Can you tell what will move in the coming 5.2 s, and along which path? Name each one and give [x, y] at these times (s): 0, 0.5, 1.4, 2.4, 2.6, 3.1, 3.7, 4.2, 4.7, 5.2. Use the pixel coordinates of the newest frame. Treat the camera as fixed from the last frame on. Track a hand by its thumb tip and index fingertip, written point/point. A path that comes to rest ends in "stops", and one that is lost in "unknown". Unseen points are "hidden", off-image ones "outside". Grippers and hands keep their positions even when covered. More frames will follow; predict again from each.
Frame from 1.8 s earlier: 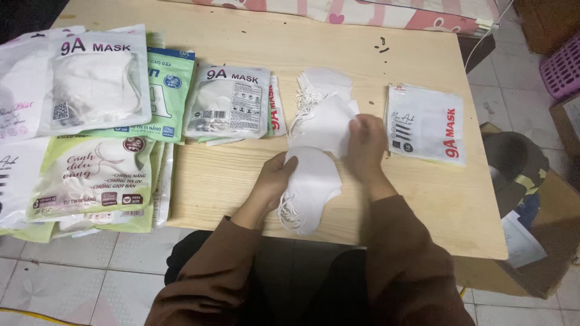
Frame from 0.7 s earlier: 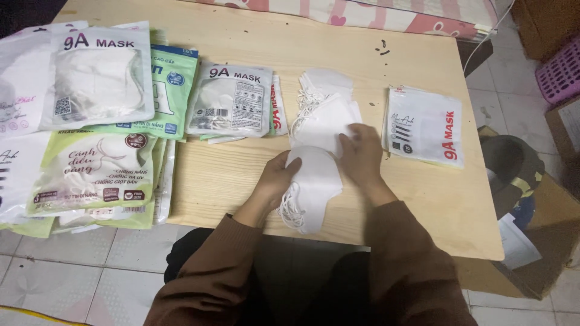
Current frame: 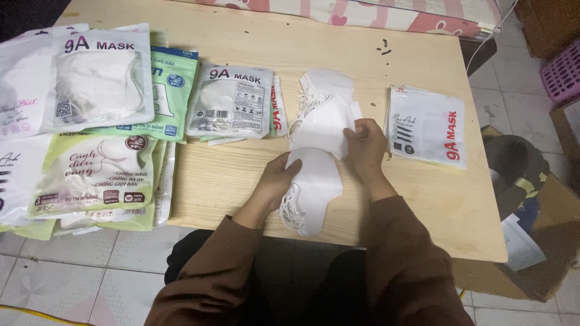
white folded mask: [326, 125] [326, 125] [326, 126] [324, 125] [324, 125] [336, 116] [315, 187] [316, 191] stops
left hand: [299, 160]/[303, 156] [299, 160]/[304, 156] [300, 161]/[304, 156] [300, 160]/[304, 156] [300, 160]/[304, 155] [300, 161]/[304, 156] [294, 154]/[299, 155] [302, 167]/[301, 153] [303, 173]/[314, 166] [303, 171]/[312, 164]
right hand: [348, 131]/[354, 126] [341, 137]/[354, 124] [342, 137]/[350, 127] [348, 130]/[351, 116] [346, 131]/[351, 113] [372, 112]/[373, 108] [326, 161]/[324, 155] [339, 142]/[358, 122] [338, 142]/[357, 120] [360, 121]/[361, 115]

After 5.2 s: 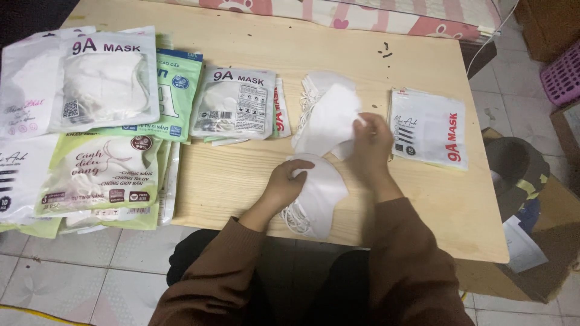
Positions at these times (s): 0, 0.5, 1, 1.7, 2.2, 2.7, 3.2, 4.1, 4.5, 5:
white folded mask: [330, 120] [320, 180] [319, 192] [321, 192] [319, 194] hidden hidden hidden hidden hidden
white folded mask: hidden [333, 123] [327, 128] [329, 127] [338, 133] [334, 159] [321, 191] stops
left hand: [305, 171]/[313, 164] [294, 140]/[301, 165] [305, 164]/[303, 161] [304, 167]/[308, 151] [298, 160]/[304, 157] [297, 160]/[303, 159] [297, 156]/[307, 158] [296, 153]/[303, 154] [302, 161]/[306, 157] [301, 161]/[306, 159]
right hand: [361, 122]/[361, 116] [337, 161]/[333, 152] [347, 142]/[350, 134] [350, 132]/[369, 114] [376, 126]/[378, 120] [374, 140]/[381, 135] [341, 164]/[341, 158] [337, 163]/[335, 154] [348, 138]/[360, 130] [353, 132]/[358, 130]

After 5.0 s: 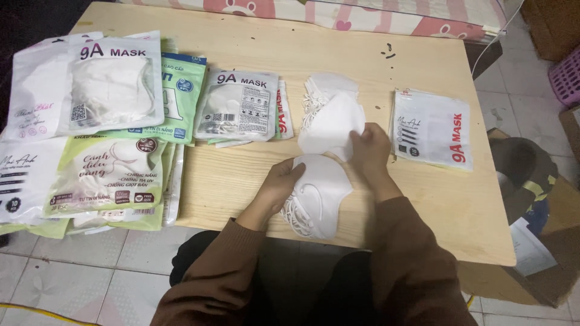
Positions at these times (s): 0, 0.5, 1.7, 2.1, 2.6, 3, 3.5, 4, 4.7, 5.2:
white folded mask: [333, 127] [339, 166] [314, 196] hidden hidden hidden hidden hidden hidden hidden
white folded mask: hidden hidden [339, 163] [321, 191] [322, 194] [323, 196] hidden hidden hidden hidden
white folded mask: hidden hidden hidden [334, 129] [334, 129] [337, 126] [321, 196] [324, 196] [326, 196] hidden
white folded mask: hidden hidden hidden hidden hidden hidden [335, 131] [335, 131] [342, 122] [326, 182]
left hand: [302, 164]/[308, 161] [300, 163]/[305, 161] [296, 159]/[301, 157] [299, 156]/[305, 155] [301, 168]/[305, 158] [305, 176]/[312, 160] [305, 156]/[311, 166] [303, 169]/[305, 163] [309, 169]/[312, 161] [293, 163]/[303, 162]
right hand: [355, 134]/[360, 132] [353, 147]/[354, 142] [376, 142]/[371, 139] [336, 160]/[332, 156] [348, 144]/[367, 128] [361, 129]/[363, 121] [332, 170]/[328, 157] [348, 143]/[365, 128] [367, 125]/[373, 123] [340, 160]/[338, 156]

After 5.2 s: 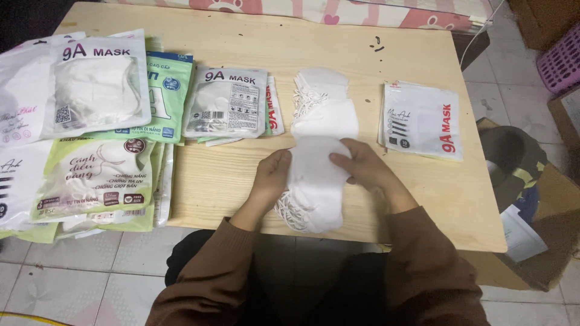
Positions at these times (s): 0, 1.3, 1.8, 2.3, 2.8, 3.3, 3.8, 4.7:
white folded mask: [327, 120] [329, 120] [318, 182] [318, 190] [321, 190] [321, 190] [321, 190] hidden
white folded mask: hidden hidden [326, 122] [326, 122] [326, 122] [325, 122] [336, 114] [319, 190]
left hand: [285, 158]/[296, 157] [293, 157]/[302, 153] [288, 155]/[299, 154] [297, 160]/[303, 155] [299, 174]/[295, 145] [299, 170]/[306, 164] [300, 170]/[306, 165] [300, 163]/[302, 161]
right hand: [331, 153]/[329, 150] [360, 115]/[362, 111] [329, 156]/[325, 151] [342, 132]/[350, 123] [337, 136]/[367, 107] [335, 134]/[356, 115] [355, 112]/[371, 88] [338, 128]/[366, 108]

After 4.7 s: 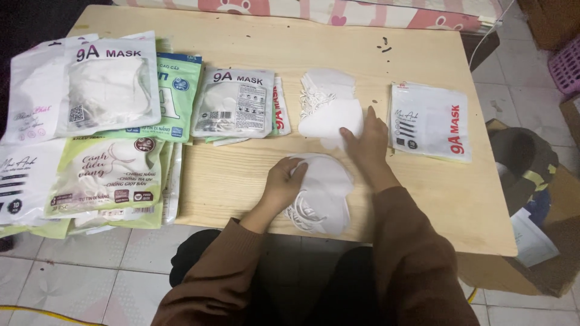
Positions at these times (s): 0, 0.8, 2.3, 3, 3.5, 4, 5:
stack of white masks: [319, 196] [320, 196] [314, 200] [315, 201] [318, 205] [335, 154] [325, 133]
white folded mask: [332, 121] [328, 122] [326, 191] [326, 192] [278, 152] [275, 154] [297, 188]
left hand: [305, 164]/[307, 161] [302, 165]/[306, 163] [299, 159]/[312, 161] [306, 160]/[313, 156] [242, 134]/[246, 128] [241, 132]/[246, 128] [293, 157]/[302, 151]
right hand: [344, 129]/[372, 109] [343, 124]/[366, 100] [328, 156]/[324, 153] [323, 158]/[320, 152] [304, 191]/[309, 149] [336, 147]/[357, 123] [387, 120]/[395, 116]

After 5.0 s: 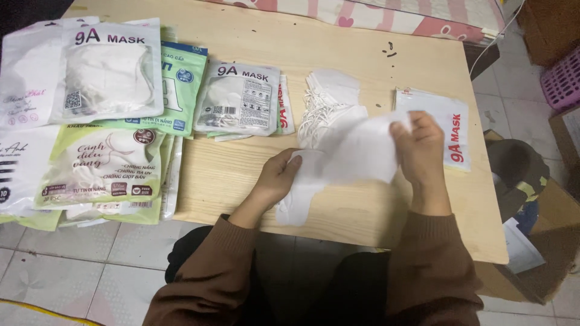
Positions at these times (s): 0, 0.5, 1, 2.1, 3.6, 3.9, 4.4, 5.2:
white folded mask: [361, 149] [315, 191] [311, 188] [311, 191] [313, 189] [313, 188] [312, 189] hidden
white folded mask: hidden [341, 133] [341, 133] [339, 137] [339, 136] [338, 137] [338, 139] [319, 189]
left hand: [297, 157]/[305, 151] [307, 158]/[315, 155] [304, 161]/[310, 154] [307, 166]/[314, 158] [307, 161]/[312, 156] [305, 161]/[311, 157] [306, 163]/[311, 158] [300, 157]/[305, 153]
right hand: [393, 125]/[402, 121] [315, 170]/[319, 164] [355, 133]/[364, 122] [366, 132]/[368, 129] [347, 143]/[370, 123] [356, 139]/[370, 121] [363, 135]/[364, 132] [336, 159]/[333, 157]

